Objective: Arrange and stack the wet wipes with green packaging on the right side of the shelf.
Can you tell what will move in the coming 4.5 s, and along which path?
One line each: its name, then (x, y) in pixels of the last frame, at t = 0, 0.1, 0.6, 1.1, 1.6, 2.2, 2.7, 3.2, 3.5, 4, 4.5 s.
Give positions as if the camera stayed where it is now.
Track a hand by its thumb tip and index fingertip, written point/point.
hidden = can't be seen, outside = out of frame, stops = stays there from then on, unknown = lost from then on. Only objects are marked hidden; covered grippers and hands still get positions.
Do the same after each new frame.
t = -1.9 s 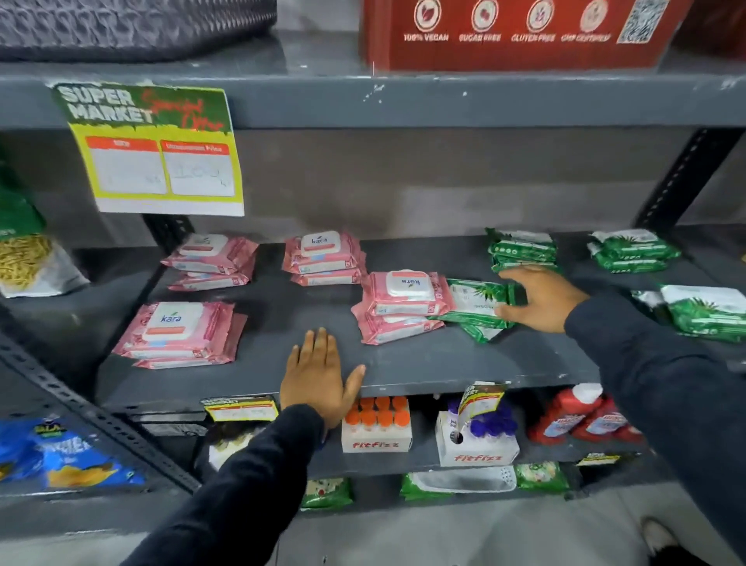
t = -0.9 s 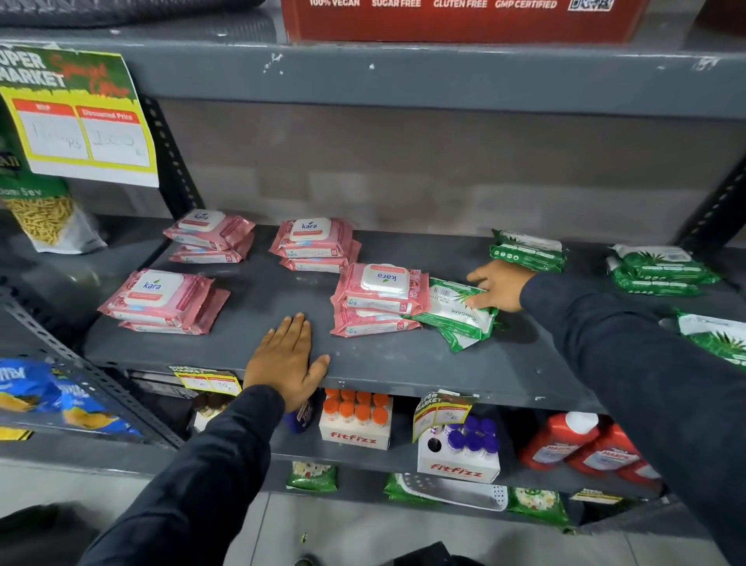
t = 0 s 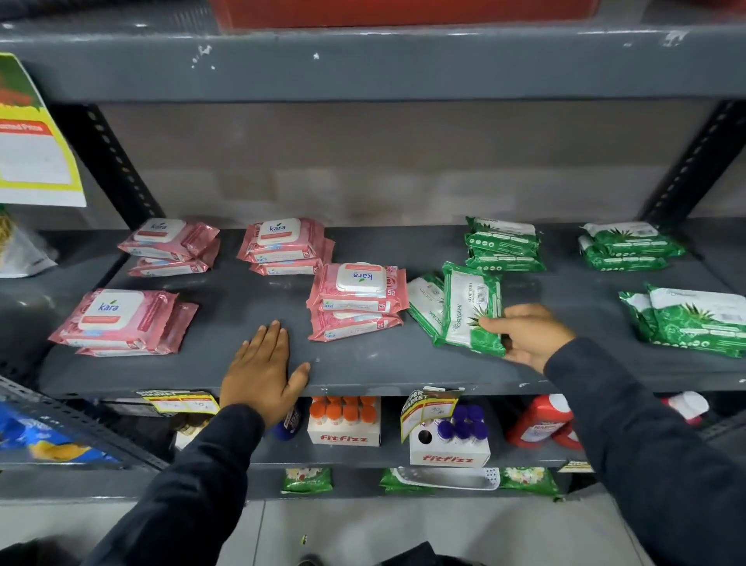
green wet wipes pack: (472, 309) (477, 317) (538, 328) (531, 326) (515, 332) stops
left hand: (305, 362)/(280, 327) (305, 363)/(280, 329) (306, 363)/(280, 330) (304, 363)/(280, 332) (323, 367)/(281, 322) (317, 402)/(282, 319) (315, 405)/(283, 320) (318, 401)/(283, 320) stops
right hand: (477, 324)/(490, 321) (476, 335)/(479, 335) (528, 337)/(543, 350) (516, 345)/(537, 340) (512, 249)/(524, 224) (505, 254)/(509, 211) (513, 257)/(508, 210) (482, 257)/(481, 216) (453, 293)/(454, 273) (440, 301)/(457, 298) (431, 300)/(451, 288)

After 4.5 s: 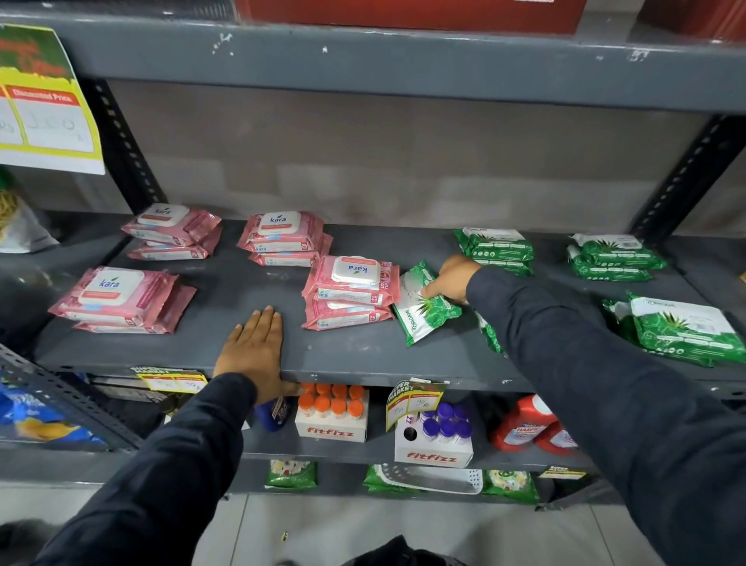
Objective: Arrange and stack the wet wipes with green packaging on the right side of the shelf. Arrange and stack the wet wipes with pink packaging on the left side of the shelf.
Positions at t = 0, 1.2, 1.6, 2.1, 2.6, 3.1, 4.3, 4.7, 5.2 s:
green wet wipes pack: (423, 303) (565, 306) (532, 313) (524, 313) (527, 312) (528, 309) hidden hidden hidden
left hand: (307, 385)/(277, 308) (308, 385)/(276, 309) (309, 385)/(277, 310) (308, 387)/(276, 310) (311, 385)/(277, 309) (311, 385)/(278, 309) (272, 401)/(239, 356) (255, 403)/(238, 351) (255, 402)/(239, 345)
right hand: (422, 296)/(442, 286) (557, 314)/(574, 335) (538, 318)/(554, 334) (517, 313)/(582, 285) (473, 351)/(571, 306) (474, 344)/(572, 304) (337, 297)/(353, 263) (309, 257)/(340, 256) (346, 307)/(355, 272)

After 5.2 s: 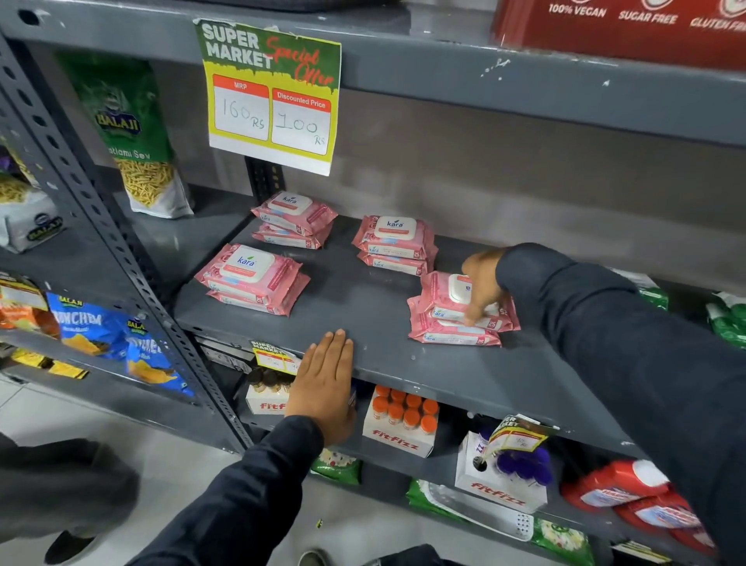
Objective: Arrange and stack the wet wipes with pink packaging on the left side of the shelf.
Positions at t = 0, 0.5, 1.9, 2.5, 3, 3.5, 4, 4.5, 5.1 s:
pink Kara wet wipes pack: (467, 299) (468, 298) (370, 307) (361, 308) (360, 316) stops
pink Kara wet wipes pack: (452, 329) (452, 329) (452, 329) (452, 329) (452, 319) (460, 321) (462, 338) stops
left hand: (353, 399)/(346, 341) (355, 396)/(346, 338) (358, 395)/(349, 331) (356, 384)/(347, 331) (349, 398)/(346, 337) stops
right hand: (466, 328)/(473, 292) (481, 327)/(472, 290) (367, 324)/(398, 307) (388, 340)/(401, 278) (472, 352)/(471, 316) (461, 351)/(481, 315) (493, 347)/(467, 307) (487, 332)/(442, 312) (489, 339)/(445, 299)

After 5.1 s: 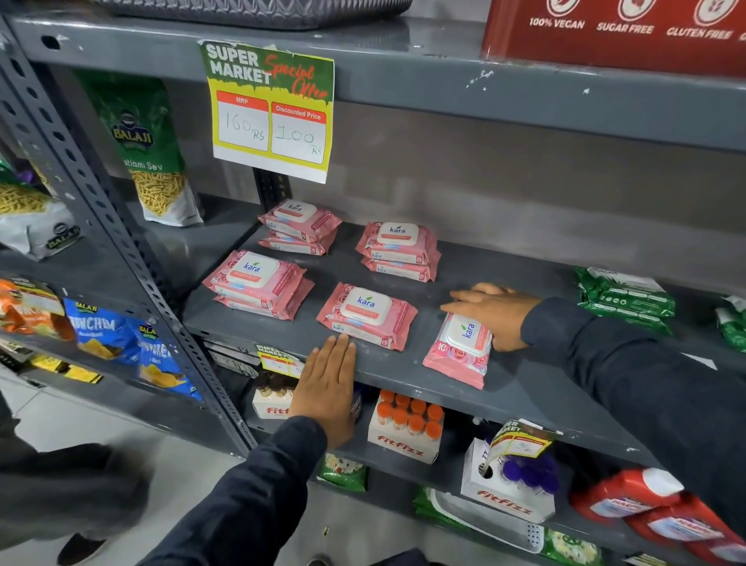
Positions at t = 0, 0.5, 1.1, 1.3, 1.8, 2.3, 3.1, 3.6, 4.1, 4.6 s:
pink Kara wet wipes pack: (462, 347) (459, 341) (390, 289) (359, 296) (363, 298) (366, 300) (346, 306) (363, 297) stops
left hand: (351, 404)/(349, 340) (349, 395)/(349, 336) (354, 393)/(347, 335) (351, 396)/(347, 335) (353, 395)/(347, 338) (358, 389)/(348, 335) (353, 404)/(349, 341) (356, 397)/(347, 337) (358, 394)/(348, 338) (329, 387)/(331, 340)
right hand: (491, 343)/(447, 303) (426, 352)/(485, 327) (406, 321)/(407, 249) (382, 323)/(370, 252) (388, 323)/(382, 247) (398, 316)/(358, 253) (369, 321)/(333, 268) (360, 322)/(373, 290) (371, 345)/(388, 265) (369, 302)/(373, 256)

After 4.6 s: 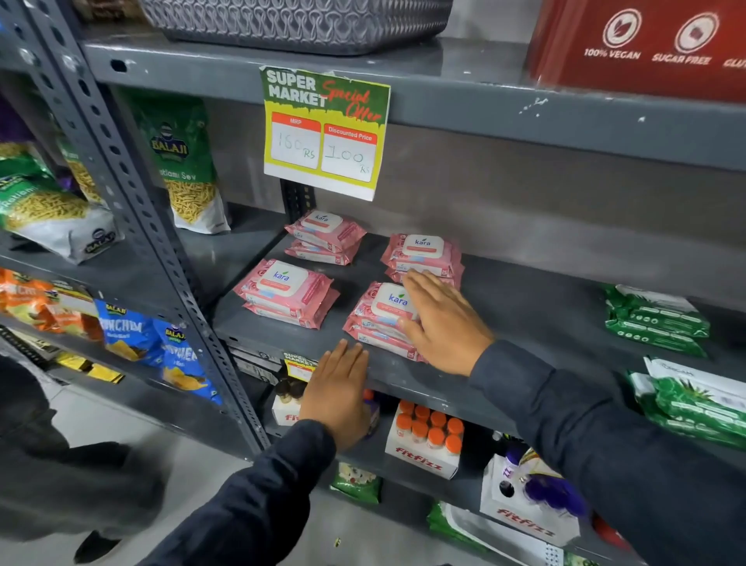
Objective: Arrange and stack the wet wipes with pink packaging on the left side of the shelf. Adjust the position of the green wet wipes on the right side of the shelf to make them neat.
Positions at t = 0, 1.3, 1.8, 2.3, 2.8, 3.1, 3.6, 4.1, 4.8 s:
green wet wipes pack: (697, 392) (697, 392) (697, 392) (697, 392) (697, 392) (697, 392) (679, 392) (672, 392) (684, 396)
pink Kara wet wipes pack: (390, 307) (401, 313) (402, 314) (405, 317) (405, 318) (407, 317) (393, 311) stops
left hand: (355, 397)/(357, 350) (304, 285)/(301, 278) (307, 272)/(305, 250) (422, 312)/(411, 294) (423, 313)/(410, 300) (445, 305)/(431, 273) (545, 402)/(516, 360) stops
right hand: (398, 315)/(403, 268) (401, 309)/(425, 276) (476, 347)/(497, 328) (490, 371)/(506, 355) (488, 371)/(507, 351) (609, 342)/(627, 317) (685, 381)/(684, 364) (683, 386)/(684, 362) outside

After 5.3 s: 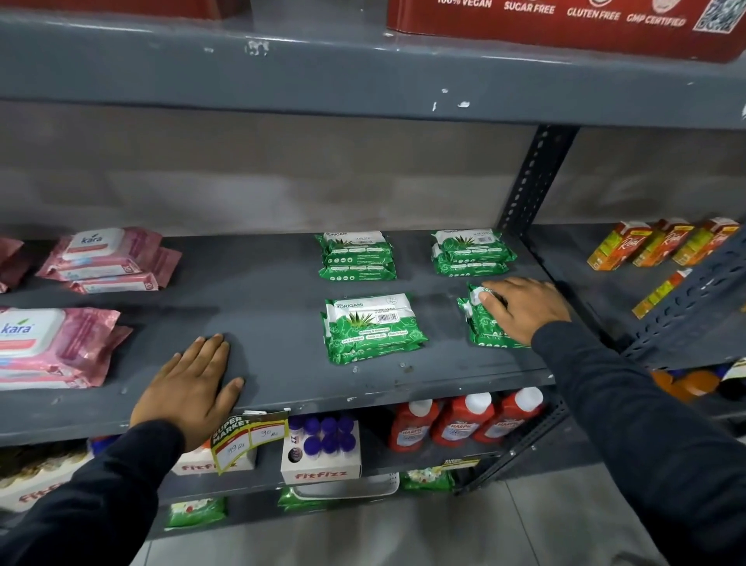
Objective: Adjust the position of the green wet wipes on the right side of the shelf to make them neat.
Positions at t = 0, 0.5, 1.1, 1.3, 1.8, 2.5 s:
right hand: (483, 294)/(485, 285) (481, 337)/(501, 272) (536, 348)/(533, 284) (535, 353)/(531, 288) (537, 356)/(549, 286) (393, 360)/(418, 296)

